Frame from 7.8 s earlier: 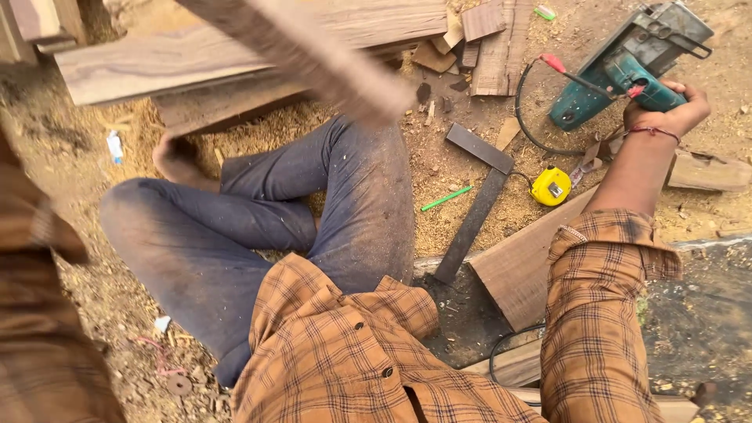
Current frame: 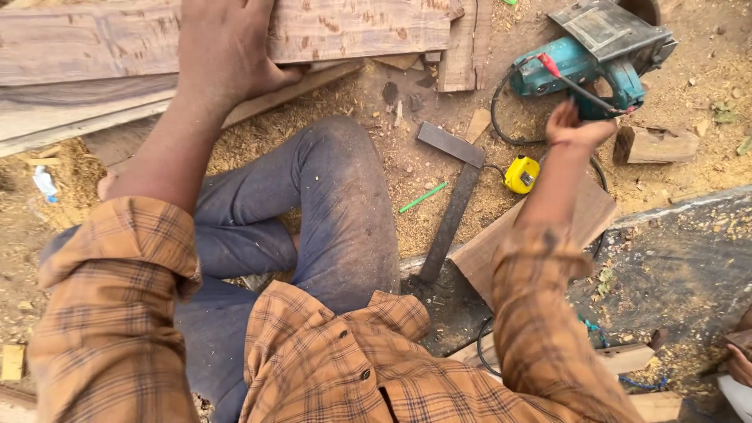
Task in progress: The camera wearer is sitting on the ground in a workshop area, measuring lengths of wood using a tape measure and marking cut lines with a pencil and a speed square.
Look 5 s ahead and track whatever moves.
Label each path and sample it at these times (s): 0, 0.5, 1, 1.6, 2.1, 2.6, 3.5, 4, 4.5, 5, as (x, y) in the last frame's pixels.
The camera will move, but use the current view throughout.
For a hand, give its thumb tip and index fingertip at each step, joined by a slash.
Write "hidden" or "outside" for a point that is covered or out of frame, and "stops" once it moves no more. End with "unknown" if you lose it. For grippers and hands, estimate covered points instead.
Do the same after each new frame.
reddish mottled plank: (200, 35) (208, 66) (235, 55) (234, 71) (238, 94) (168, 177) (87, 329) (106, 287) (11, 204) (11, 204)
pale whitish plank: (129, 103) (129, 103) (129, 103) (129, 103) (129, 103) (129, 103) (129, 103) (129, 103) (241, 80) (225, 64)
left hand: (296, 69)/outside (300, 98)/(295, 17) (14, 105)/(3, 112) (49, 128)/(19, 154) (198, 164)/(152, 78) (130, 270)/(102, 246) (156, 349)/(119, 374) (161, 323)/(121, 338) (60, 199)/(3, 189) (63, 121)/(4, 98)
right hand: (611, 113)/(592, 94) (399, 22)/outside (416, 10)/(445, 9) (392, 10)/outside (387, 18)/(391, 13) (271, 27)/(272, 13) (258, 171)/(260, 142) (277, 133)/(285, 105) (389, 46)/(403, 16) (428, 105)/(446, 85)

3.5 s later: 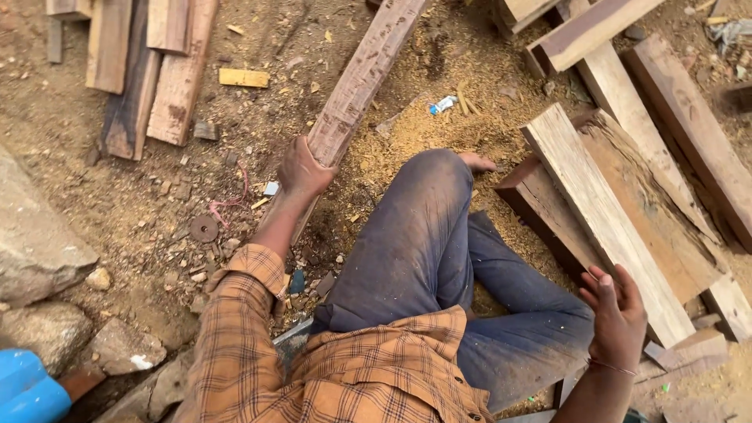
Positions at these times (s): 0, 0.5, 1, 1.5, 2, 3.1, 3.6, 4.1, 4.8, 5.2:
reddish mottled plank: (343, 106) (374, 109) (390, 118) stops
pale whitish plank: (609, 223) (609, 223) (597, 200) (618, 191) (613, 189) (613, 189) (613, 189) (639, 209) (691, 266) (691, 266)
left hand: (335, 170)/(305, 142) (351, 163)/(331, 132) (535, 115)/(533, 69) (593, 105)/(610, 67) (577, 97)/(591, 45) (441, 95)/(439, 51) (580, 108)/(579, 62) (597, 107)/(609, 67) (592, 129)/(582, 90) unknown
right hand: (607, 277)/(617, 265) (648, 289)/(660, 283) (692, 336)/(716, 340) (656, 384)/(670, 391) (697, 395)/outside outside outside (699, 347)/(747, 372) (615, 422)/outside outside

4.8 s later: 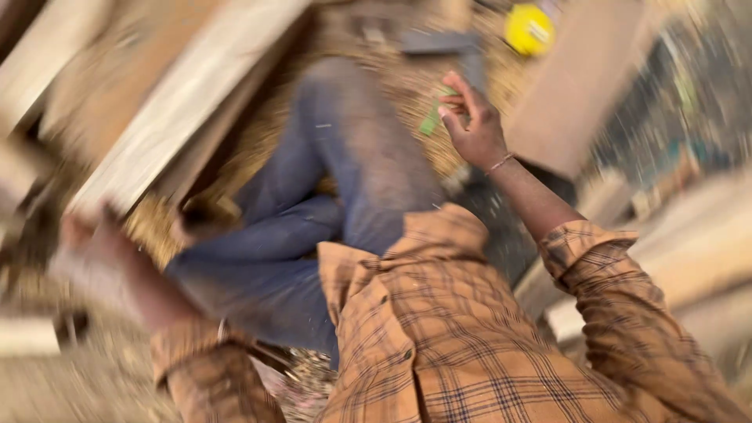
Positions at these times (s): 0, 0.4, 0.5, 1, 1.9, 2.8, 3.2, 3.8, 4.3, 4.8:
thin golden-tan board: hidden (711, 255) (711, 255) (679, 244) (387, 137) (262, 209) (330, 192) (310, 204) (316, 218) (316, 218)
yellow tape measure: (529, 29) (529, 29) (529, 29) (529, 29) (529, 29) (529, 29) (529, 29) (529, 29) (559, 40) (529, 86)
right hand: (449, 106)/(456, 72) (676, 200)/(728, 208) (677, 209)/(723, 213) (679, 232)/(722, 243) (417, 128)/(381, 87) (399, 204)/(352, 174) (392, 181)/(343, 155) (493, 104)/(498, 85) (552, 58)/(576, 11) (554, 73)/(540, 52)

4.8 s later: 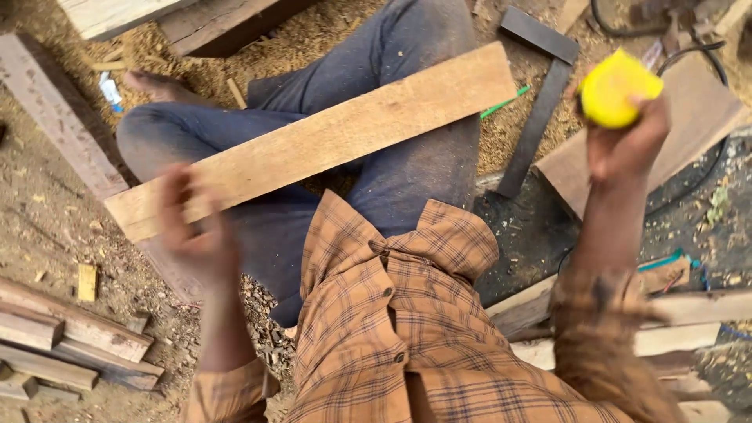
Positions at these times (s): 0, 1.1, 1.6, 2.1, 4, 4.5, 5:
yellow tape measure: (618, 89) hidden (533, 55) (516, 63) hidden hidden outside
left hand: (199, 192)/(171, 175) (97, 246)/(119, 259) (123, 219)/(127, 232) (116, 220)/(119, 243) (27, 59)/(36, 75) (51, 72)/(57, 86) (65, 88)/(64, 102)

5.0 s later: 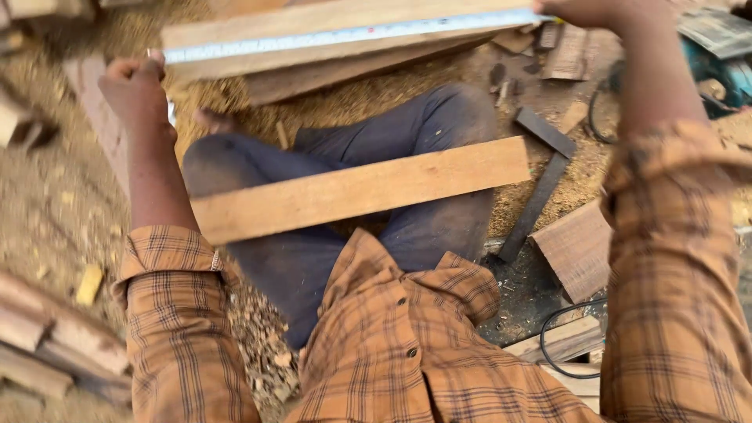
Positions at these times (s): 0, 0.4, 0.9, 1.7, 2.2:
thin golden-tan board: (362, 190) (362, 190) (339, 167) (347, 140) (331, 135)
yellow tape measure: (555, 18) (572, 83) (569, 85) (569, 111) (553, 93)
left hand: (157, 59)/(153, 71) (152, 190)/(154, 191) (178, 215)/(185, 225) (143, 180)/(146, 183) (127, 170)/(128, 172)
right hand: (548, 9)/(574, 3) (541, 90)/(557, 87) (536, 94)/(553, 93) (544, 110)/(557, 109) (526, 100)/(545, 98)

